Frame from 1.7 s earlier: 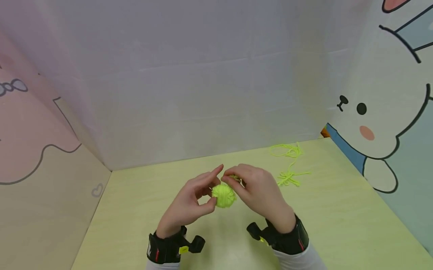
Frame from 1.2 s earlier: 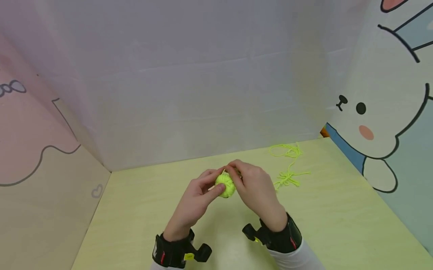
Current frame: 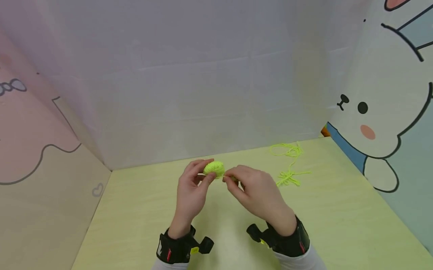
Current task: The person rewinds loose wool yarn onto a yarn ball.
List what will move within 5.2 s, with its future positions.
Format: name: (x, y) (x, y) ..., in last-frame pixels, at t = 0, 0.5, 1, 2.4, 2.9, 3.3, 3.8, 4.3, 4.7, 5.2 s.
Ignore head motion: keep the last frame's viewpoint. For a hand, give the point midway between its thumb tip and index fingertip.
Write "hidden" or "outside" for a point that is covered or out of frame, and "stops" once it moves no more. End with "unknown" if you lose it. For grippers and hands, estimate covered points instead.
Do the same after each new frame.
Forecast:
neon yellow yarn ball: (214, 170) (225, 184) (209, 168) (222, 184) (208, 167) (212, 175) (215, 187) (205, 167) (206, 166) (220, 177)
loose neon yellow yarn: (290, 165) (290, 164) (290, 165) (288, 167) (285, 169) (284, 171) (283, 171) (281, 173) (277, 171) (279, 170)
left hand: (214, 168) (223, 181) (206, 166) (219, 182) (203, 168) (209, 174) (212, 185) (201, 166) (204, 167) (218, 176)
right hand: (224, 180) (231, 170) (222, 182) (229, 174) (217, 198) (223, 188) (223, 180) (211, 198) (215, 197) (228, 176)

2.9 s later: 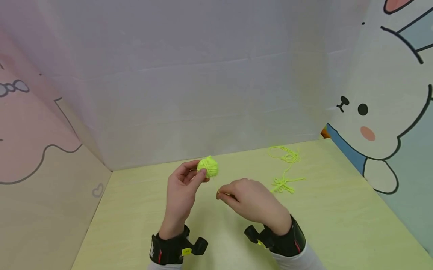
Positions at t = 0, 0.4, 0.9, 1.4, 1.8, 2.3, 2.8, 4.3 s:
neon yellow yarn ball: (208, 167) (213, 175) (216, 187) (206, 167) (207, 166) (221, 177) (222, 181) (225, 176)
left hand: (203, 168) (210, 174) (213, 185) (202, 166) (204, 166) (219, 176) (219, 181) (222, 176)
right hand: (218, 198) (224, 188) (224, 180) (212, 198) (215, 197) (228, 176) (230, 174) (235, 172)

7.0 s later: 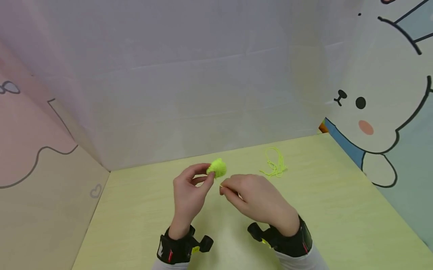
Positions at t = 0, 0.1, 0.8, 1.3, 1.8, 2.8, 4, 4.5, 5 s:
neon yellow yarn ball: (217, 168) (222, 170) (219, 171) (215, 164) (231, 180) (212, 165) (207, 166) (220, 182) (218, 185)
left hand: (213, 170) (218, 173) (211, 172) (209, 167) (223, 181) (206, 168) (200, 170) (210, 184) (209, 185)
right hand: (222, 193) (224, 185) (228, 188) (225, 199) (233, 170) (222, 198) (211, 196) (226, 176) (222, 180)

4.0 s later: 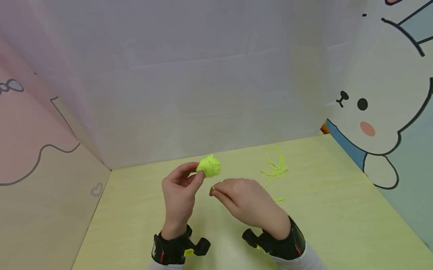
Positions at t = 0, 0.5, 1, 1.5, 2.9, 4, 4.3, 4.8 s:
neon yellow yarn ball: (209, 166) (221, 181) (219, 185) (206, 162) hidden (221, 187) (220, 188) (213, 170)
loose neon yellow yarn: (277, 168) (275, 166) (277, 167) (276, 169) (274, 171) (272, 165) (272, 170) (271, 175)
left hand: (202, 169) (212, 183) (210, 184) (199, 166) unknown
right hand: (212, 195) (228, 176) (223, 179) (210, 199) (221, 183) (229, 177) (224, 181) (213, 204)

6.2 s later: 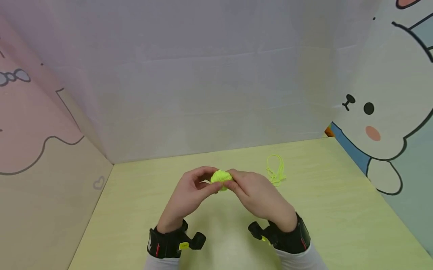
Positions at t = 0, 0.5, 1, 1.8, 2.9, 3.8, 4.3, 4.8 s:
neon yellow yarn ball: (221, 178) (205, 163) (224, 178) (206, 161) (223, 183) (205, 163) (222, 174) (226, 183)
loose neon yellow yarn: (276, 173) (273, 174) (279, 164) (274, 172) (276, 166) (272, 174) (274, 165) (277, 162)
left hand: (220, 177) (204, 162) (224, 178) (204, 161) (220, 180) (202, 162) (221, 175) (222, 181)
right hand: (224, 183) (218, 191) (229, 174) (220, 192) (229, 176) (215, 198) (228, 177) (231, 169)

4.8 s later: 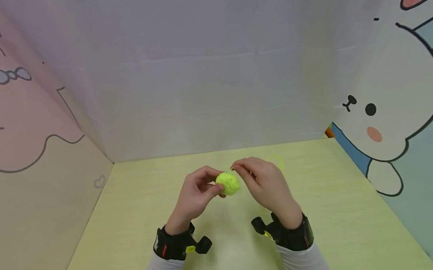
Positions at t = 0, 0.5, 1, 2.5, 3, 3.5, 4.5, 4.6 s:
neon yellow yarn ball: (228, 184) (203, 161) (205, 160) (216, 169) (216, 166) (224, 179) (202, 160) (199, 158)
loose neon yellow yarn: (279, 164) (275, 174) (275, 174) (276, 173) (275, 176) (273, 178) (269, 183) (268, 184)
left hand: (224, 182) (199, 161) (202, 161) (212, 170) (212, 166) (220, 178) (198, 161) (196, 160)
right hand: (233, 169) (220, 191) (223, 200) (224, 188) (223, 195) (231, 175) (218, 201) (219, 206)

